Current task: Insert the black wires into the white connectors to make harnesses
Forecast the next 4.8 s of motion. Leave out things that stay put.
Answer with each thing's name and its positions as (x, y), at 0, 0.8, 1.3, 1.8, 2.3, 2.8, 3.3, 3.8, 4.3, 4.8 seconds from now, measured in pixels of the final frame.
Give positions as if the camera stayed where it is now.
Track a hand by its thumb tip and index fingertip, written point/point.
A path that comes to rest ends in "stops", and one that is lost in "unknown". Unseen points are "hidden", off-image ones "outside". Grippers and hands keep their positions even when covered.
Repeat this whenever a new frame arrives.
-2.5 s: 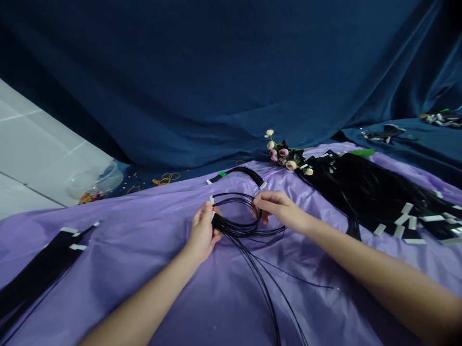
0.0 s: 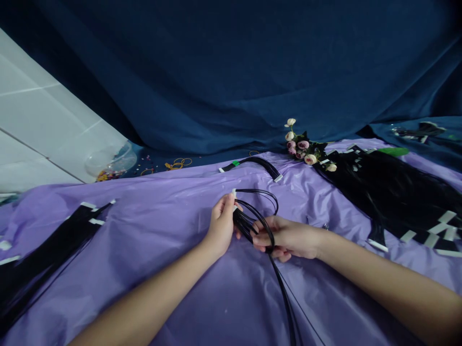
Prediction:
left hand: (234, 193)/(239, 207) (232, 193)/(238, 203) (230, 189)/(237, 202) (233, 189)/(237, 200) (235, 189)/(238, 202) (234, 191)/(237, 202) (240, 193)/(245, 196) (247, 200)/(241, 204) (249, 212)/(241, 205) (242, 212)/(239, 203)
right hand: (251, 245)/(258, 240) (254, 243)/(257, 228) (251, 225)/(256, 223) unknown

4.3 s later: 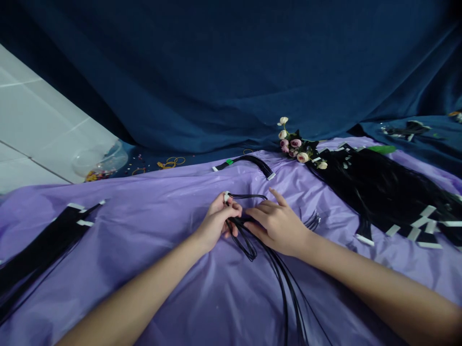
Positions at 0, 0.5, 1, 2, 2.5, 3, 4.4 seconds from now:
black wire harness with white connectors: (242, 224) (239, 221) (243, 227) (245, 225) (246, 226) (246, 224) (250, 231)
left hand: (240, 210)/(233, 204) (233, 210)/(230, 202) (235, 220)/(236, 209) (234, 217)/(234, 207) (235, 218)/(237, 209) (236, 217)/(238, 208) (247, 222)/(248, 214)
right hand: (249, 222)/(246, 215) (254, 220)/(250, 215) (261, 216)/(259, 218) (249, 226)/(249, 230) (251, 222)/(248, 228) (265, 216)/(258, 215) (257, 210)/(255, 213)

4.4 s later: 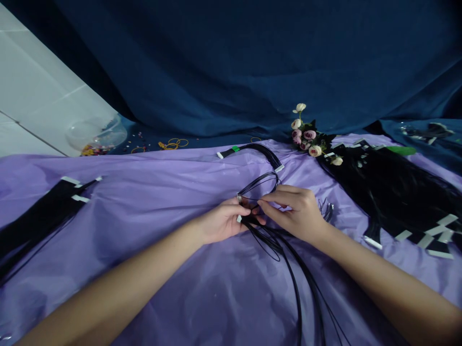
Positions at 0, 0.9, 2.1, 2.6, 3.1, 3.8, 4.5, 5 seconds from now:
left hand: (252, 214)/(254, 205) (263, 221)/(262, 214) (244, 209)/(247, 199) (246, 210)/(247, 204) (246, 212)/(248, 203) (246, 213)/(248, 201) (248, 216)/(248, 203) (250, 216)/(249, 204)
right hand: (265, 202)/(262, 205) (256, 205)/(249, 201) (261, 218)/(260, 212) (268, 203)/(263, 203) (270, 208)/(263, 208) (257, 215)/(257, 221) (310, 162)/(303, 164) (343, 172)/(321, 165)

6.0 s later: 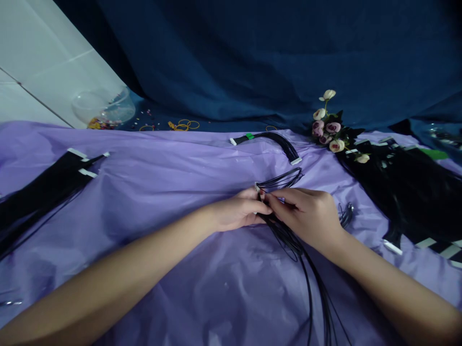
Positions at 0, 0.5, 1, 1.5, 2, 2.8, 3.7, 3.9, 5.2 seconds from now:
black wire harness with white connectors: (271, 217) (274, 217) (275, 218) (274, 216) (272, 218) (276, 218) (279, 210) (279, 209) (273, 211)
left hand: (275, 214)/(274, 201) (282, 219)/(279, 198) (281, 219)/(273, 202) (286, 228)/(273, 203) (284, 228)/(270, 204) (280, 219)/(271, 200) (270, 217)/(269, 192) (268, 213)/(270, 189) (268, 218)/(268, 192)
right hand: (274, 197)/(272, 201) (272, 196)/(277, 213) (272, 199)/(276, 215) (274, 199)/(282, 216) (271, 201)/(276, 218) (295, 210)/(292, 205) (303, 219)/(303, 218) (298, 205)/(285, 194) (286, 214)/(278, 215)

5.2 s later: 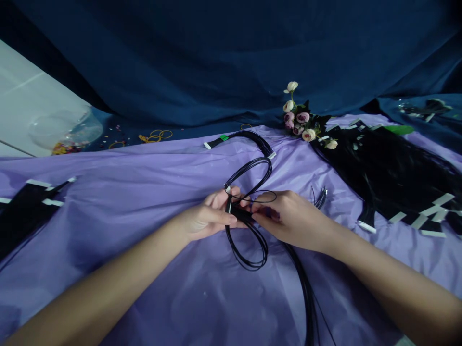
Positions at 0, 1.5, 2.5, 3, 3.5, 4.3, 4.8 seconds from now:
left hand: (236, 223)/(237, 196) (235, 218)/(241, 191) (243, 221)/(246, 203) (247, 222)/(247, 206) (251, 221)/(248, 209) (252, 225)/(252, 209) (243, 221)/(241, 198)
right hand: (258, 215)/(252, 216) (306, 170)/(288, 173) (248, 190)/(243, 192) (247, 193)/(245, 197) (244, 193)/(243, 195) (249, 191)/(246, 194) (262, 213)/(255, 210)

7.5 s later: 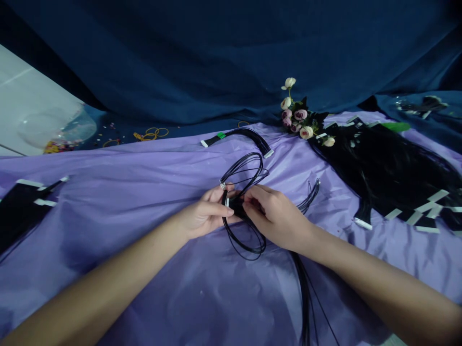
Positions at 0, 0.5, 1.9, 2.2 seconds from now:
left hand: (231, 215)/(233, 189) (233, 216)/(236, 190) (246, 224)/(246, 205) (247, 224)/(244, 201)
right hand: (249, 205)/(247, 208) (310, 146)/(287, 159) (244, 202)/(250, 212) (240, 202)/(246, 215)

